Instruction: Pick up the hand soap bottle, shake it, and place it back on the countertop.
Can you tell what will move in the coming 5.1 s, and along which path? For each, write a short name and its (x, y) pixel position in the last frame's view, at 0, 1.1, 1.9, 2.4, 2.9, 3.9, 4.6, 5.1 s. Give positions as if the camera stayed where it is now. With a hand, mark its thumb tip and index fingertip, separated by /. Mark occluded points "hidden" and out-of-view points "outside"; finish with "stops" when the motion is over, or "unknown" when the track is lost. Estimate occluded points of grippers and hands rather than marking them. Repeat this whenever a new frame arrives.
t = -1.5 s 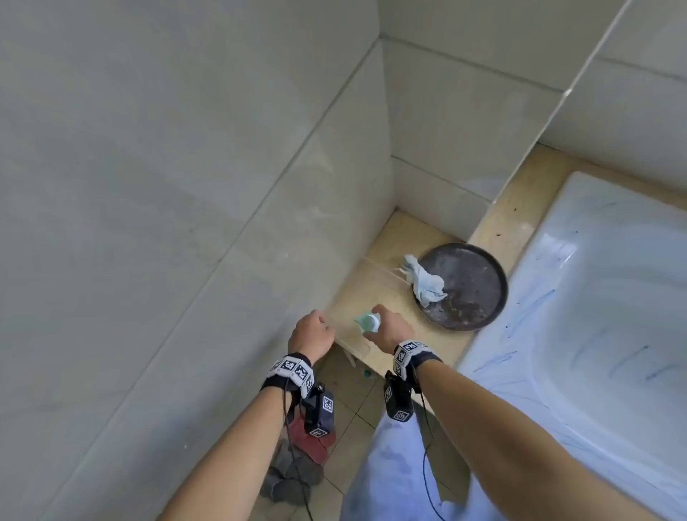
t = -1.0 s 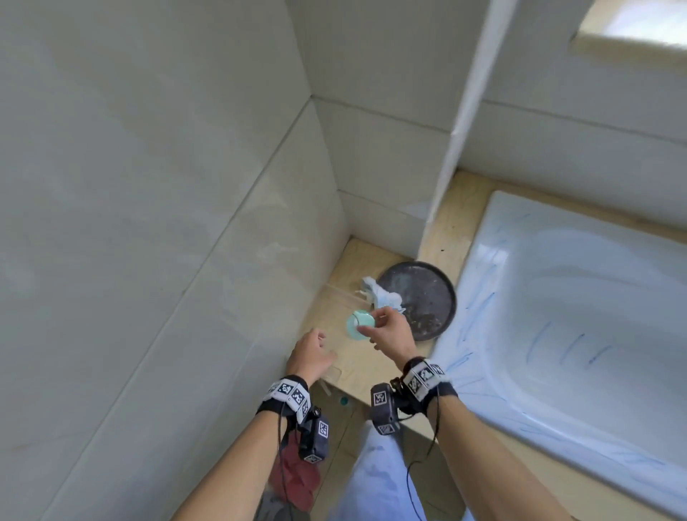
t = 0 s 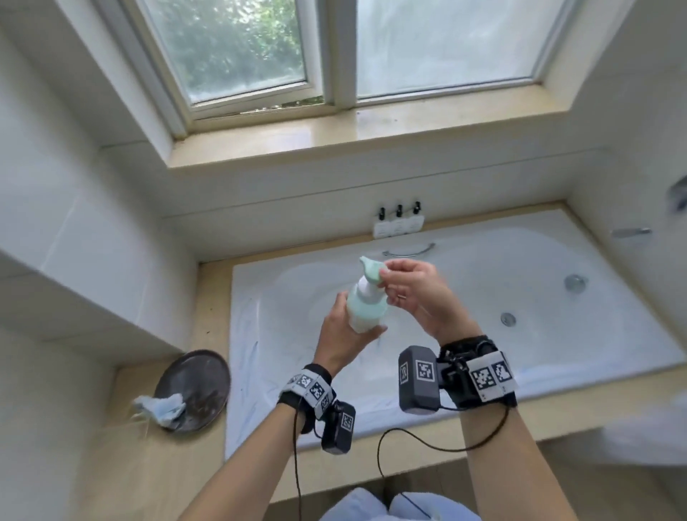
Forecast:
green pump soap bottle: (367, 301) (401, 257) (420, 262) (497, 241) (464, 254) (184, 325) (81, 459) (93, 485)
left hand: (386, 330)/(359, 299) (425, 260)/(413, 263) (442, 266)/(432, 267) (526, 249)/(506, 249) (501, 271)/(483, 266) (126, 338)/(141, 332) (68, 453)/(55, 457) (73, 488)/(64, 482)
right hand: (379, 274)/(377, 272) (433, 203)/(448, 215) (459, 212)/(467, 224) (554, 200)/(557, 216) (526, 197)/(526, 219) (149, 334)/(157, 307) (137, 421)/(141, 405) (162, 423)/(155, 406)

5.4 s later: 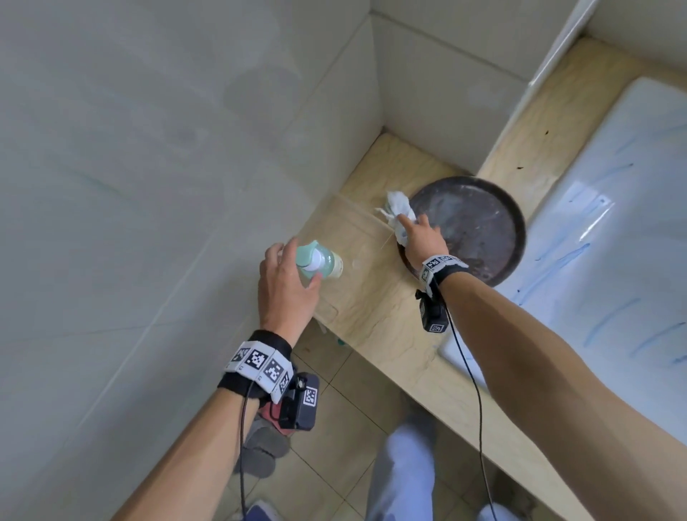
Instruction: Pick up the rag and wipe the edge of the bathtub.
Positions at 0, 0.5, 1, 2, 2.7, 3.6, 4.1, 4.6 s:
light blue rag: (398, 213) (538, 280) (529, 307) (465, 363) (499, 306) (498, 307) (490, 374) (527, 386)
left hand: (316, 274)/(297, 241) (457, 328)/(459, 307) (444, 377)/(436, 351) (433, 370)/(451, 345) (468, 317)/(478, 301) (458, 353)/(475, 327) (451, 358)/(475, 330) (470, 377)/(491, 345)
right hand: (419, 242)/(399, 219) (525, 293)/(550, 289) (529, 331)/(532, 308) (480, 391)/(461, 373) (511, 342)/(502, 319) (517, 341)/(504, 319) (516, 404)/(498, 387) (548, 424)/(535, 404)

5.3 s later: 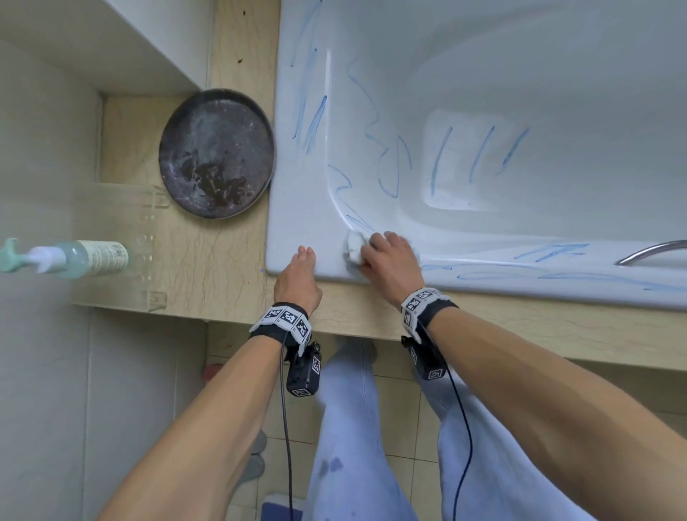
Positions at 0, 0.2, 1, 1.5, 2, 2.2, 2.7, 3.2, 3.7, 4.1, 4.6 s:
light blue rag: (356, 250) (369, 262) (342, 234) (345, 246) (453, 266) (503, 272) (461, 267) (532, 272) (638, 268) (525, 278) (649, 291)
left hand: (304, 284)/(308, 244) (310, 285)/(312, 246) (318, 292)/(325, 250) (314, 286)/(329, 263) (380, 280)/(384, 260) (404, 291)/(414, 263) (413, 306)/(427, 271) (428, 289)/(433, 259) (469, 292)/(477, 262) (451, 292)/(477, 268) (454, 290)/(479, 266)
right hand: (366, 270)/(369, 261) (395, 275)/(378, 270) (353, 243)/(350, 238) (340, 260)/(335, 260) (443, 285)/(438, 278) (497, 287)/(490, 277) (448, 288)/(447, 279) (513, 295)/(512, 283) (624, 282)/(624, 267) (510, 306)/(504, 292) (633, 325)/(622, 291)

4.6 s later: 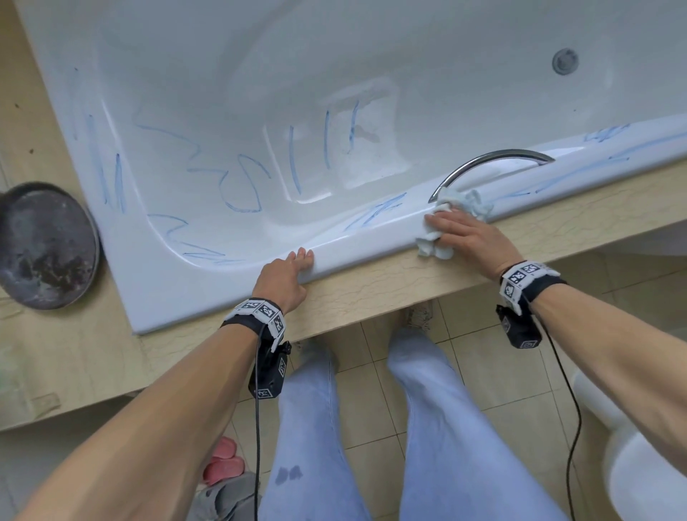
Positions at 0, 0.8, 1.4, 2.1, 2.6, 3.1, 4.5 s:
light blue rag: (449, 218) (416, 221) (315, 234) (403, 183) (351, 220) (405, 192) (501, 182)
left hand: (288, 285)/(311, 252) (285, 279)/(312, 251) (293, 274)/(308, 261) (319, 237)/(312, 252) (321, 235)/(313, 251) (317, 240)/(319, 250) (324, 245)/(323, 248)
right hand: (452, 251)/(427, 227) (417, 253)/(405, 235) (315, 250)/(314, 245) (410, 176)/(414, 171) (357, 219)/(354, 217) (392, 193)/(400, 178) (468, 182)/(469, 183)

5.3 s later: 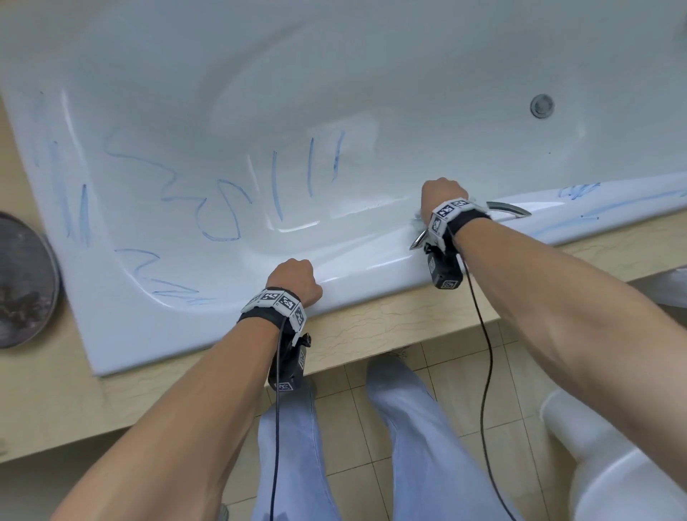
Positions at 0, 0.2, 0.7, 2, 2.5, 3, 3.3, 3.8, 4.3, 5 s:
light blue rag: (427, 218) (459, 206) (371, 241) (448, 247) (553, 215) (605, 198) outside (598, 173) (575, 191) (534, 197)
left hand: (305, 284)/(303, 285) (302, 287)/(298, 289) (304, 286)/(300, 288) (414, 303)/(427, 280) (468, 276)/(495, 246) (557, 254)/(569, 221) (557, 260)/(568, 224) (555, 251)/(573, 218) (544, 257)/(567, 222) (549, 251)/(572, 221)
right hand: (422, 208)/(430, 204) (415, 213)/(417, 211) (375, 239)/(378, 239) (434, 277)/(432, 260) (549, 228)/(548, 208) (608, 206)/(594, 195) outside (614, 186)/(601, 171) (594, 195)/(578, 189) (555, 205)/(537, 200)

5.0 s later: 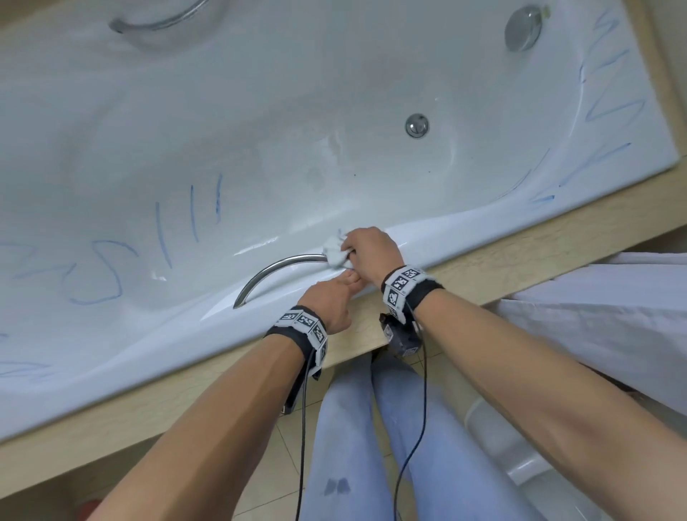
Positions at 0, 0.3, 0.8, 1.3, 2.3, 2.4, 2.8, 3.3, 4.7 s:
light blue rag: (336, 249) (383, 223) (486, 201) (608, 151) (595, 111) (632, 63) (631, 81) (563, 148) (418, 214)
left hand: (338, 307)/(370, 271) (338, 308)/(369, 272) (448, 260)/(453, 244) (484, 239)/(493, 207) (482, 239)/(498, 204) (481, 240)/(497, 204) (481, 241)/(497, 205) (477, 226)/(483, 203) (435, 246)/(426, 247)
right hand: (354, 256)/(342, 251) (395, 227)/(393, 223) (499, 231)/(483, 212) (611, 179)/(602, 161) (623, 111)/(601, 100) (672, 72)/(653, 58) (619, 112)/(612, 103) (559, 167)/(561, 157) (414, 219)/(426, 224)

